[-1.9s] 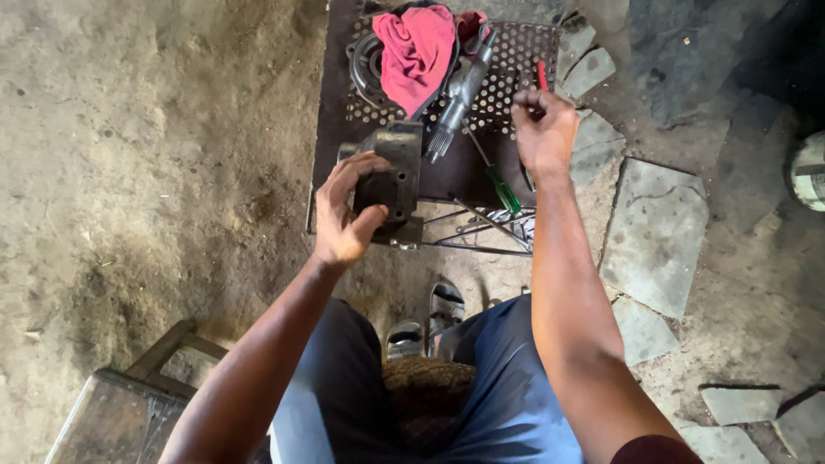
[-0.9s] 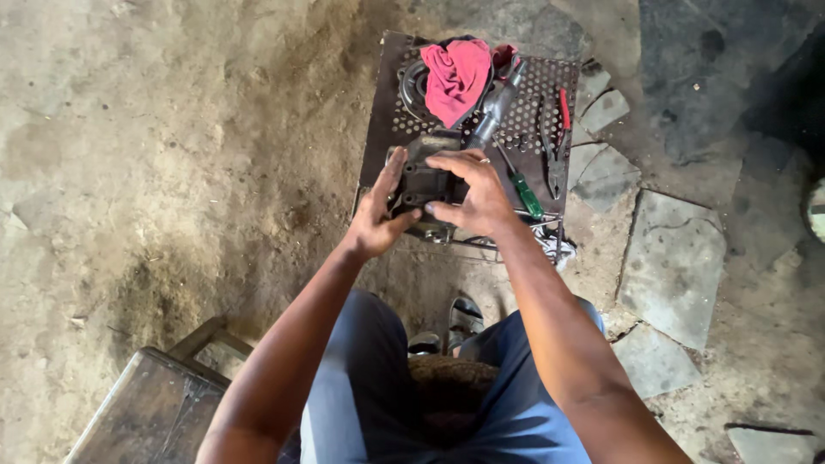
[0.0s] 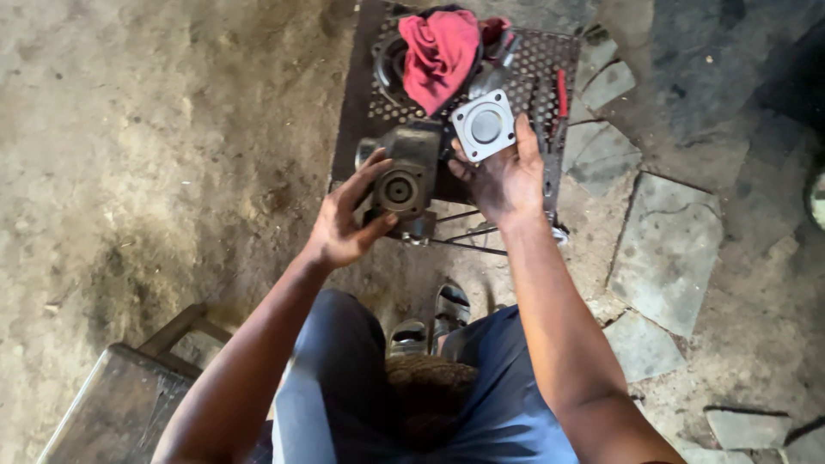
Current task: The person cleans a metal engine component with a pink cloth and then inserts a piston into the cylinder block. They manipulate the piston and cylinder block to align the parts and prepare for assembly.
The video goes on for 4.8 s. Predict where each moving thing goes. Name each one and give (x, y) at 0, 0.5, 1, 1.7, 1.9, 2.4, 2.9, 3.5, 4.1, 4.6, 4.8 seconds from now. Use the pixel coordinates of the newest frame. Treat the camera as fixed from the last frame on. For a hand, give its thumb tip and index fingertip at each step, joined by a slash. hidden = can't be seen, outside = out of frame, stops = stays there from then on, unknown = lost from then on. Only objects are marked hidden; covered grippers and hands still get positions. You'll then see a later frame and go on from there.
square metal cover plate: (485, 126) (506, 124) (499, 126) (522, 123) (528, 121) (536, 119) (533, 118) (554, 118) (526, 110) (511, 106) (511, 106)
left hand: (392, 220)/(385, 162) (390, 223)/(388, 167) (391, 222)/(389, 166) (392, 216)/(386, 200) (400, 214)/(387, 199) (402, 210)/(388, 197) stops
right hand: (526, 117)/(477, 114) (548, 119)/(500, 112) (543, 113)/(493, 114) (565, 116)/(521, 109) (571, 116)/(529, 105) (579, 115)/(539, 102) (577, 115)/(534, 103) (579, 116)/(555, 116) (526, 123)/(525, 119) (518, 127)/(526, 115) (507, 130)/(529, 115)

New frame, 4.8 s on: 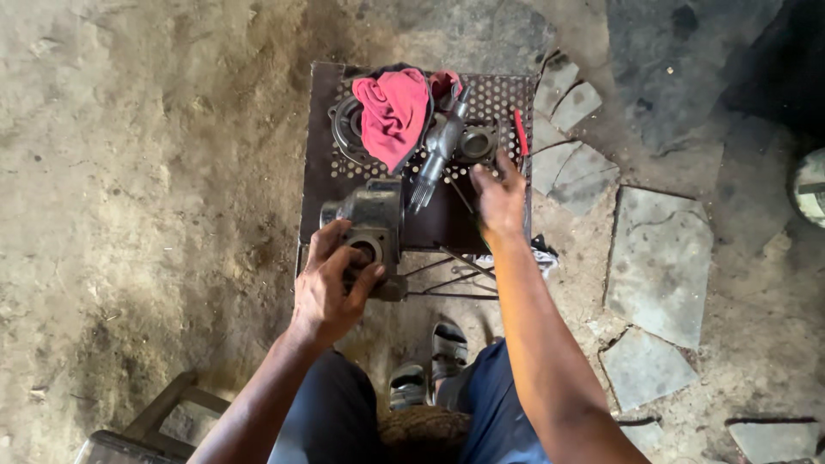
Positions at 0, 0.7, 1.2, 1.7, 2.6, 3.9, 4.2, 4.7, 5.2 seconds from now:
dark cast metal housing: (369, 233) (370, 235) (368, 240) (366, 239) (367, 238) (373, 239) (372, 241) (370, 238) (349, 200)
pink cloth: (392, 113) (392, 113) (392, 113) (392, 113) (493, 92) (485, 108) stops
round metal shaft with bearing: (362, 253) (362, 253) (362, 253) (362, 253) (362, 253) (368, 253) (367, 257) (363, 252) (345, 227)
left hand: (379, 270)/(361, 260) (374, 271)/(361, 262) (374, 275)/(360, 261) (375, 273)/(359, 257) (375, 276)/(362, 254) (347, 247)/(332, 222) (342, 246)/(341, 226) (340, 240)/(344, 219) (332, 224)/(305, 184)
right hand: (477, 169)/(499, 149) (468, 181)/(473, 148) (476, 167)/(481, 149) (409, 158)/(397, 92) (507, 125)/(512, 87) (394, 232)/(390, 236) (394, 233)/(386, 233) (393, 225)/(387, 232) (380, 195)/(373, 207)

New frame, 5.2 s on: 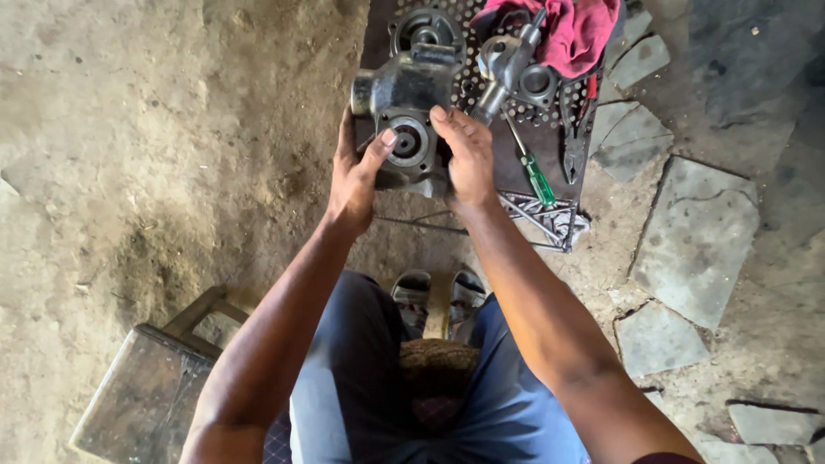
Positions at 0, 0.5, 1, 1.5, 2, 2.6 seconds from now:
left hand: (390, 137)/(360, 98) (396, 138)/(358, 100) (393, 139)/(351, 107) (401, 137)/(381, 103) (401, 139)/(390, 123) (403, 144)/(388, 127)
right hand: (441, 113)/(432, 127) (438, 118)/(425, 120) (444, 113)/(425, 121) (442, 115)/(426, 122) (447, 120)/(447, 117) (413, 169)/(416, 113)

